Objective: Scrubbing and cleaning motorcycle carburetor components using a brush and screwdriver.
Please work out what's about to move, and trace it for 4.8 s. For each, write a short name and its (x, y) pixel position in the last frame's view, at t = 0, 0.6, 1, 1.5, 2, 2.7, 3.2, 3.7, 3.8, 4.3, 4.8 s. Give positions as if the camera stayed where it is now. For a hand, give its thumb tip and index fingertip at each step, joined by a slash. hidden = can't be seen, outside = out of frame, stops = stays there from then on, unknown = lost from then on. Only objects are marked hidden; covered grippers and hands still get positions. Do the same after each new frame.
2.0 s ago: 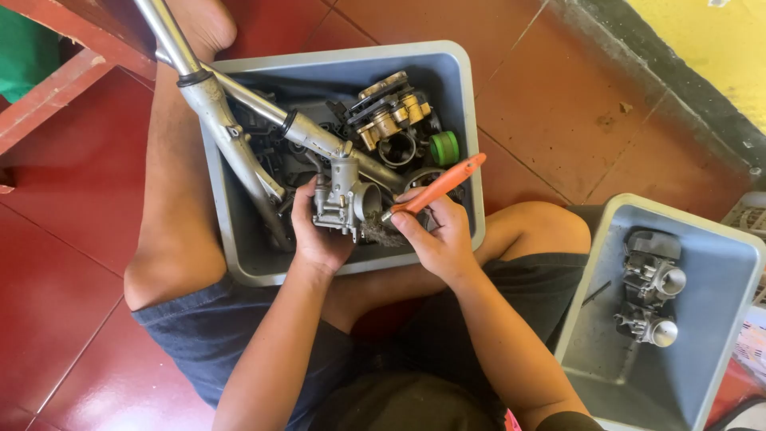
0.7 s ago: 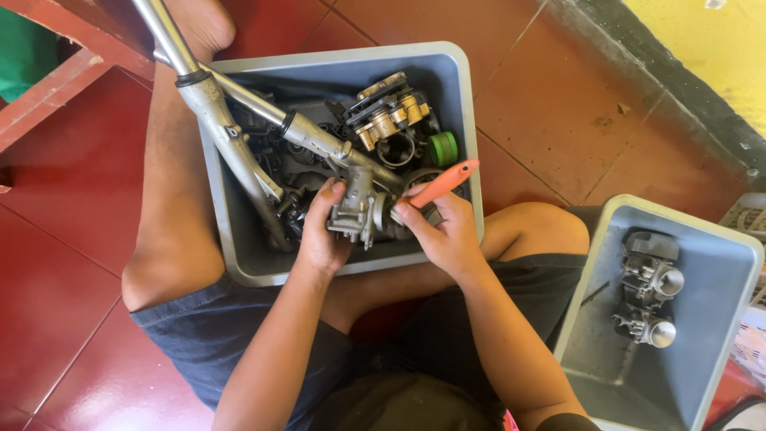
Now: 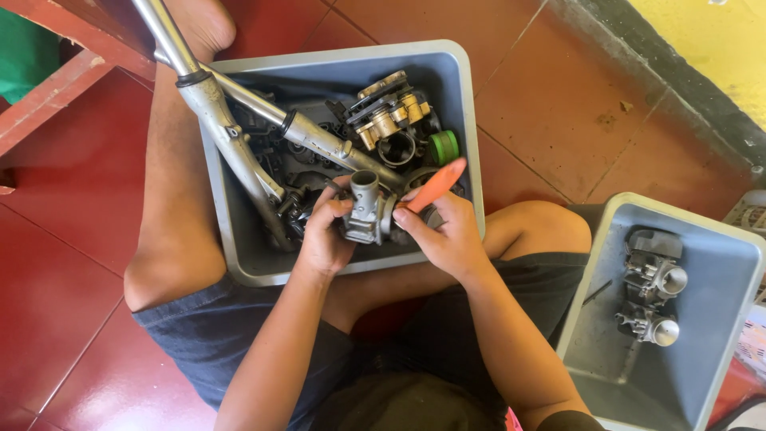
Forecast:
silver carburetor body: (365, 212) (356, 217) (366, 215) (357, 214) (364, 216) (383, 230) (386, 233) (387, 233) (387, 234) (385, 234) (374, 221)
orange-handled brush: (427, 195) (457, 191) (428, 192) (427, 197) (417, 198) (439, 182) (436, 171) (434, 172) (421, 177) (463, 165) (460, 180)
left hand: (351, 200)/(360, 183) (326, 187)/(353, 186) (354, 190)/(361, 190) (335, 187)/(348, 187) (348, 192)/(354, 194) (389, 233)/(391, 213) (391, 227)/(394, 211) (389, 228)/(391, 213) (389, 228)/(392, 211) (386, 224)/(388, 210) (361, 188)/(368, 190)
right hand: (395, 215)/(401, 202) (418, 209)/(419, 196) (393, 209)/(398, 205) (395, 217)/(396, 207) (389, 227)/(395, 225) (414, 207)/(420, 208) (419, 197)/(422, 202) (416, 201)/(417, 197) (404, 204)/(406, 199) (436, 188)/(433, 182) (422, 192)/(428, 177)

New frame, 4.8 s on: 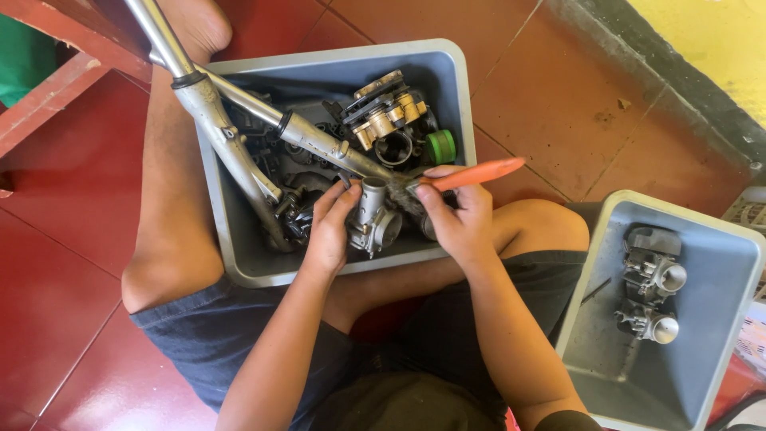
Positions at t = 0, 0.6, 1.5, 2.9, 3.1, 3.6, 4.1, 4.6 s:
silver carburetor body: (372, 221) (356, 223) (359, 219) (365, 224) (362, 221) (352, 209) stops
orange-handled brush: (457, 180) (453, 183) (445, 184) (447, 186) (440, 188) (437, 196) stops
left hand: (358, 189)/(366, 190) (331, 186)/(357, 183) (322, 173)/(364, 181) (352, 184)/(362, 191) (343, 180)/(359, 188) (316, 170)/(347, 179) (320, 172)/(344, 181) (320, 175)/(343, 181)
right hand: (419, 191)/(425, 176) (413, 205)/(414, 191) (409, 194)/(411, 182) (407, 197)/(411, 192) (404, 203)/(410, 203) (395, 207)/(397, 199) (388, 219)/(392, 210) (395, 217)/(398, 209)

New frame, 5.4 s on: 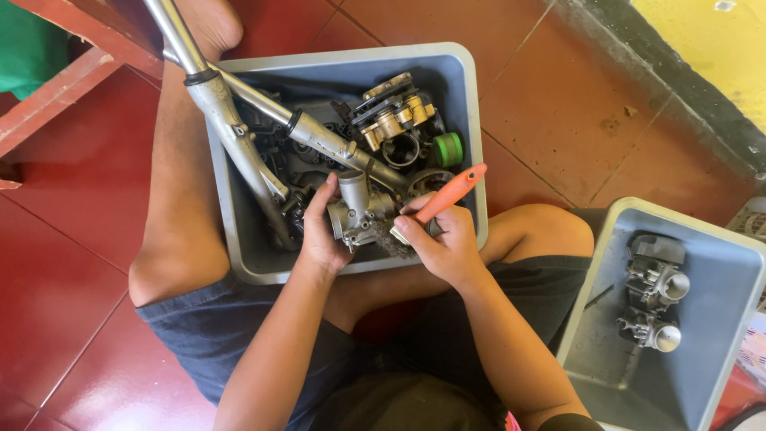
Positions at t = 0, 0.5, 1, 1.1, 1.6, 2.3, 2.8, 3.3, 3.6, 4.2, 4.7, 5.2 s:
orange-handled brush: (436, 204) (433, 200) (431, 199) (431, 200) (435, 199) (437, 208) (443, 204) (437, 210) (439, 196) (432, 195) (437, 193) (463, 191)
right hand: (397, 223)/(400, 216) (394, 219)/(398, 214) (396, 212)/(404, 212) (399, 212)/(408, 212) (403, 207)/(417, 206) (401, 216)/(411, 219) (400, 218)/(409, 214) (396, 224)/(403, 216) (400, 213)/(405, 205) (402, 208)/(411, 199) (412, 200)/(424, 194) (421, 200)/(426, 194)

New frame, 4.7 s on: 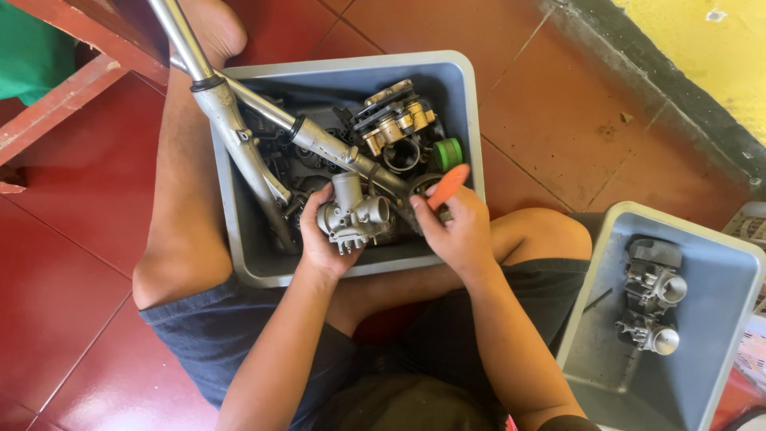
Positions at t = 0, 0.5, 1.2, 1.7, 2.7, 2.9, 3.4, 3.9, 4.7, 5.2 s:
silver carburetor body: (352, 213) (353, 215) (356, 213) (364, 211) (354, 208) (355, 207) (357, 211) (355, 208) (358, 204) (360, 200)
orange-handled brush: (438, 196) (465, 194) (456, 207) (446, 217) (399, 252) (443, 233) (407, 229) (440, 226) (420, 232) (431, 229)
left hand: (326, 186)/(355, 183) (332, 186)/(361, 185) (334, 184)/(365, 182) (325, 181)/(353, 179) (307, 171)/(353, 180) (312, 171)/(359, 180) (319, 174)/(363, 176) (325, 174)/(364, 189) (318, 177)/(369, 183) (316, 176)/(357, 177)
right hand: (414, 203)/(426, 197) (423, 203)/(427, 197) (424, 209)/(438, 206) (416, 222)/(424, 220) (370, 248)/(386, 249) (410, 222)/(422, 219) (370, 236)/(387, 226) (402, 223)/(410, 217) (388, 228)/(394, 232) (396, 221)/(404, 222)

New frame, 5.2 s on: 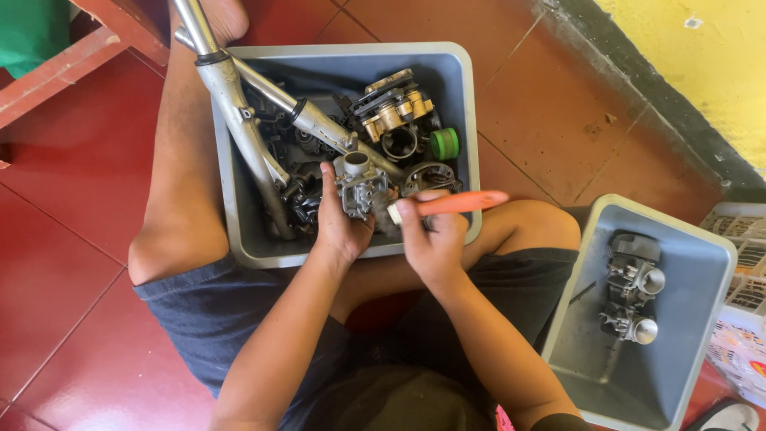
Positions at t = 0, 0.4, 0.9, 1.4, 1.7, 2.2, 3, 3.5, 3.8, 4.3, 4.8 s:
silver carburetor body: (360, 187) (358, 187) (360, 186) (357, 185) (366, 188) (359, 191) (350, 200) (415, 220) (511, 241) (658, 297) (610, 282)
orange-handled brush: (437, 206) (409, 207) (422, 213) (427, 211) (413, 209) (439, 191) (438, 170) (439, 189) stops
black-handled screwdriver: (582, 293) (582, 293) (582, 293) (582, 293) (582, 293) (582, 293) (582, 293) (582, 293) (582, 293) (582, 293) (605, 304)
left hand: (318, 160)/(357, 165) (317, 158)/(361, 166) (312, 156)/(354, 161) (316, 156)/(358, 163) (322, 157)/(360, 162) (330, 164)/(370, 174) (349, 186)/(373, 191) (422, 202)/(445, 217) (514, 215)/(533, 240) (693, 265)/(652, 266) (651, 287)/(590, 253)
right hand: (399, 202)/(407, 204) (374, 214)/(381, 217) (387, 206)/(397, 207) (393, 211)/(404, 216) (380, 211)/(392, 213) (408, 197)/(412, 201) (420, 198)/(451, 169) (492, 253)/(490, 238) (592, 284)/(577, 271) (657, 316)/(659, 304) (612, 312)/(614, 296)

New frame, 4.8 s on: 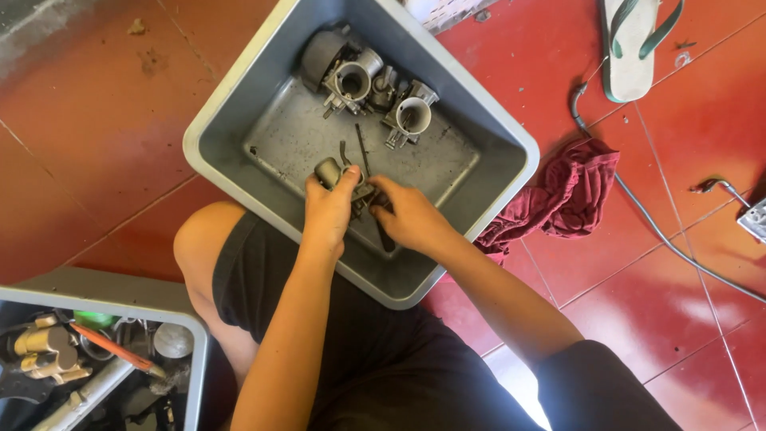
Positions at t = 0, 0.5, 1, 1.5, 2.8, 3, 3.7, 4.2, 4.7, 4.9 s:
silver carburetor body: (347, 186) (319, 181) (278, 194) (222, 260) (188, 295) (185, 315) (186, 338) (195, 361) stops
black-handled screwdriver: (375, 198) (352, 198) (375, 199) (355, 307) (334, 320) (330, 328) (323, 349) (297, 355) (287, 355) (284, 354)
left hand: (361, 162)/(320, 173) (280, 150)/(310, 169) (224, 174)/(274, 166) (175, 261)/(203, 233) (149, 313)/(156, 290) (147, 333)/(148, 312) (133, 370)/(168, 326) (146, 396)/(180, 352) (179, 383)/(179, 346) (174, 388)/(174, 350)
right hand: (373, 208)/(370, 185) (356, 234)/(352, 208) (377, 220)/(379, 207) (381, 339)/(361, 309) (346, 333)/(320, 317) (345, 346)/(317, 328) (329, 370)/(301, 342) (324, 376)/(279, 364) (337, 371)/(282, 359) (335, 365)/(276, 360)

